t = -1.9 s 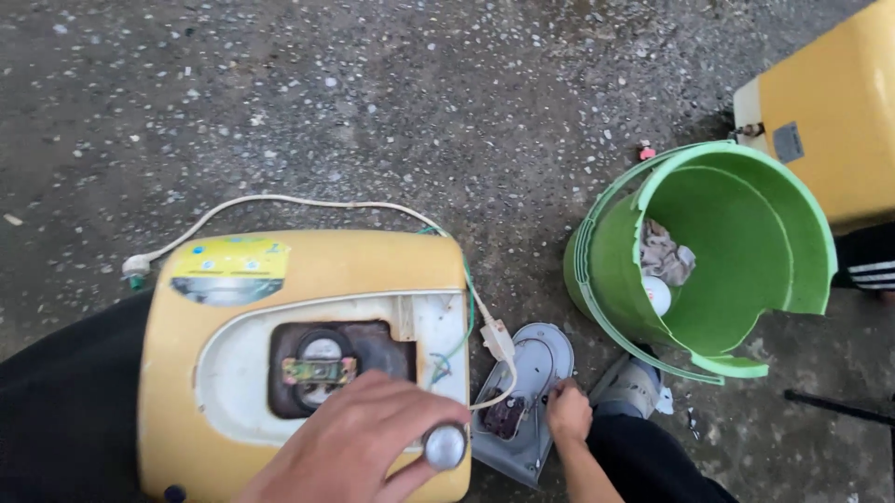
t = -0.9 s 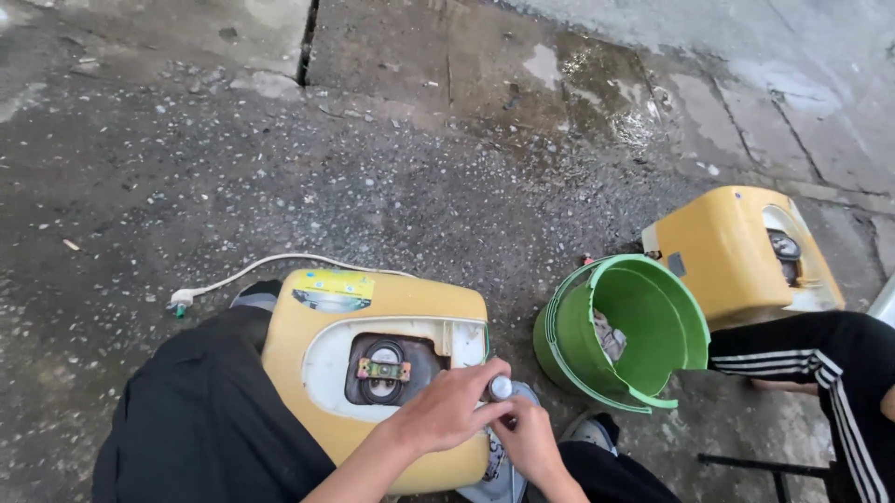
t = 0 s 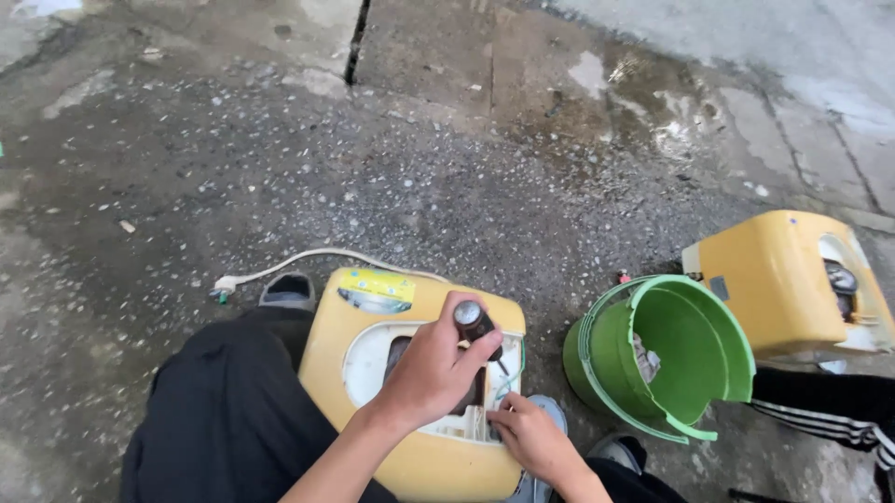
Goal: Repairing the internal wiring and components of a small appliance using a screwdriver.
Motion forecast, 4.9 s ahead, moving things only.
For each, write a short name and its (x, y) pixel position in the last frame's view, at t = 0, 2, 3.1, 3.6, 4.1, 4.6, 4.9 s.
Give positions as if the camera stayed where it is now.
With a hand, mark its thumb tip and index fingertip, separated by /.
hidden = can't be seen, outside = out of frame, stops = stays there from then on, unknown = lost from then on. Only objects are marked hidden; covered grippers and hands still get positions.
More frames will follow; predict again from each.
screwdriver with black and orange handle: (480, 333) (365, 360) (472, 364) (475, 363) (478, 369) (491, 386) (497, 400)
left hand: (492, 338)/(485, 322) (414, 363)/(423, 377) (482, 367)/(458, 376) (480, 371)/(460, 371) (488, 380)/(473, 389) (501, 404)/(487, 409) (503, 416)/(489, 413)
right hand: (503, 429)/(488, 422) (527, 441)/(531, 442) (496, 415)/(495, 408) (494, 416)/(494, 409) (493, 425)/(485, 414) (491, 429)/(482, 420) (492, 432)/(482, 409)

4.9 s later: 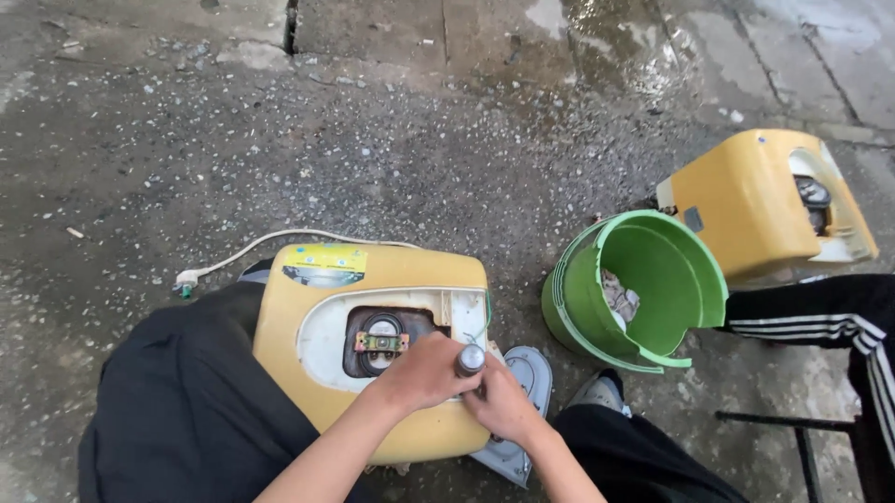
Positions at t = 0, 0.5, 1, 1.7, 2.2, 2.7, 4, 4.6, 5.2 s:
screwdriver with black and orange handle: (470, 363) (496, 374) (501, 354) (493, 355) (492, 354) (506, 365) stops
left hand: (476, 378)/(464, 377) (479, 392)/(483, 364) (486, 390)/(487, 362) (481, 379)/(504, 338) (494, 382)/(499, 352) (505, 387)/(510, 351) (491, 382)/(526, 333) (493, 381)/(521, 336) (493, 389)/(527, 330)
right hand: (473, 394)/(462, 373) (476, 395)/(469, 369) (503, 376)/(506, 325) (508, 378)/(507, 337) (506, 370)/(506, 344) (495, 373)/(521, 357) (505, 383)/(514, 361) (498, 374)/(515, 359) (506, 385)/(504, 359)

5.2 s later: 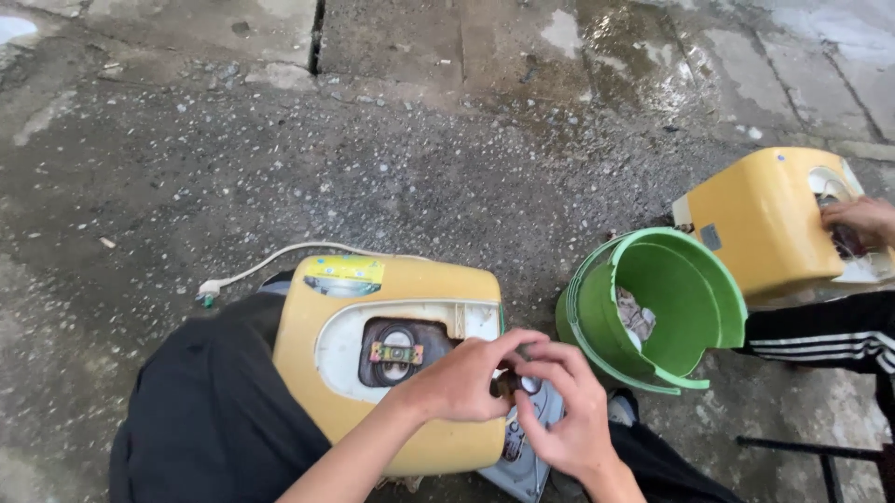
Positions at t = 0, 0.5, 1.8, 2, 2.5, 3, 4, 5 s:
screwdriver with black and orange handle: (515, 381) (521, 380) (515, 384) (515, 385) (509, 381) (504, 374) (479, 378) (328, 268)
left hand: (508, 403)/(542, 345) (521, 413)/(546, 349) (516, 410)/(530, 364) (505, 409)/(533, 356) (501, 404)/(533, 354) (501, 392)/(497, 371) (474, 401)/(491, 379) (318, 278)/(313, 251)
right hand: (521, 400)/(519, 374) (528, 396)/(544, 384) (507, 394)/(529, 379) (516, 402)/(515, 369) (512, 399)/(524, 364) (507, 394)/(519, 362) (541, 375)/(535, 360) (562, 351)/(552, 361)

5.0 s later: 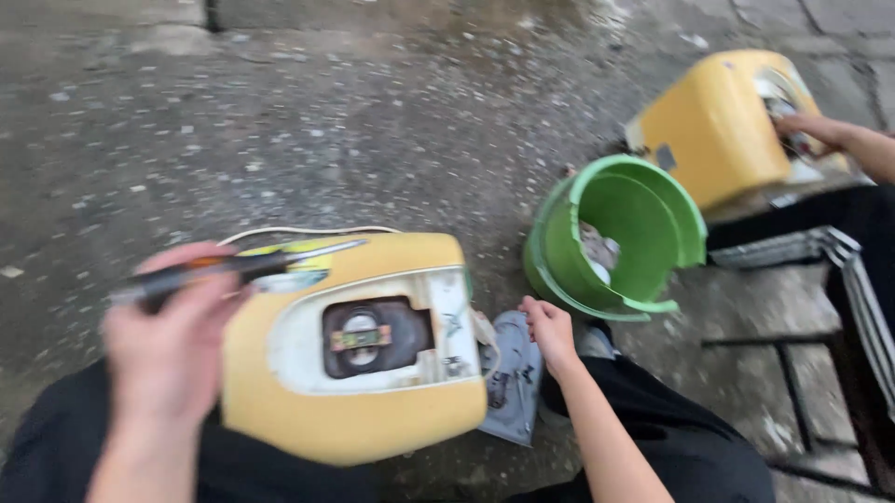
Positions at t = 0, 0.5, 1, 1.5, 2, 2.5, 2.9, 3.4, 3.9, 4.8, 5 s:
screwdriver with black and orange handle: (231, 270) (221, 298) (213, 323) (206, 345) (226, 334) (230, 346) (225, 346) (198, 341) (208, 345) (224, 343) (226, 346)
dark brown thermostat with copper tube: (496, 388) (496, 388) (483, 386) (496, 402) (538, 409) (556, 390) (425, 355) (405, 344) (392, 352) stops
left hand: (219, 286)/(206, 252) (160, 317)/(168, 294) (195, 302)/(202, 282) (186, 282)/(219, 276) (203, 274)/(233, 270) (206, 277)/(219, 279) (204, 281)/(219, 268) (178, 273)/(189, 261) (190, 275)/(205, 260) (208, 275)/(220, 260) (209, 276)/(222, 260)
right hand: (527, 305)/(518, 316) (514, 397)/(512, 394) (488, 397)/(503, 390) (505, 400)/(506, 417) (554, 396)/(549, 409) (576, 375)/(566, 373) (451, 341)/(442, 340) (424, 325)/(416, 331) (417, 336)/(406, 327) (442, 361)/(432, 324) (449, 359)/(436, 318)

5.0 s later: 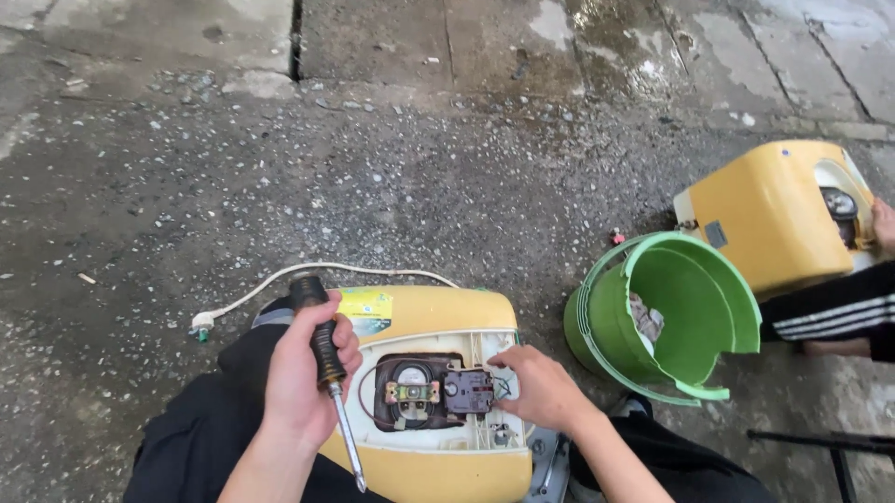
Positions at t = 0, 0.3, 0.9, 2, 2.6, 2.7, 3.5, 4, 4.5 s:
screwdriver with black and orange handle: (330, 374) (361, 359) (460, 391) (451, 387) (456, 386) stops
left hand: (325, 309)/(332, 295) (393, 346)/(378, 315) (459, 419)/(451, 374) stops
right hand: (507, 406)/(495, 364) (517, 392)/(520, 396) (511, 390)/(511, 407) (502, 403)/(513, 411) (514, 386)/(504, 380) (513, 387)/(504, 381) (513, 391)/(498, 384) (505, 404)/(504, 394) (502, 403)/(503, 398)

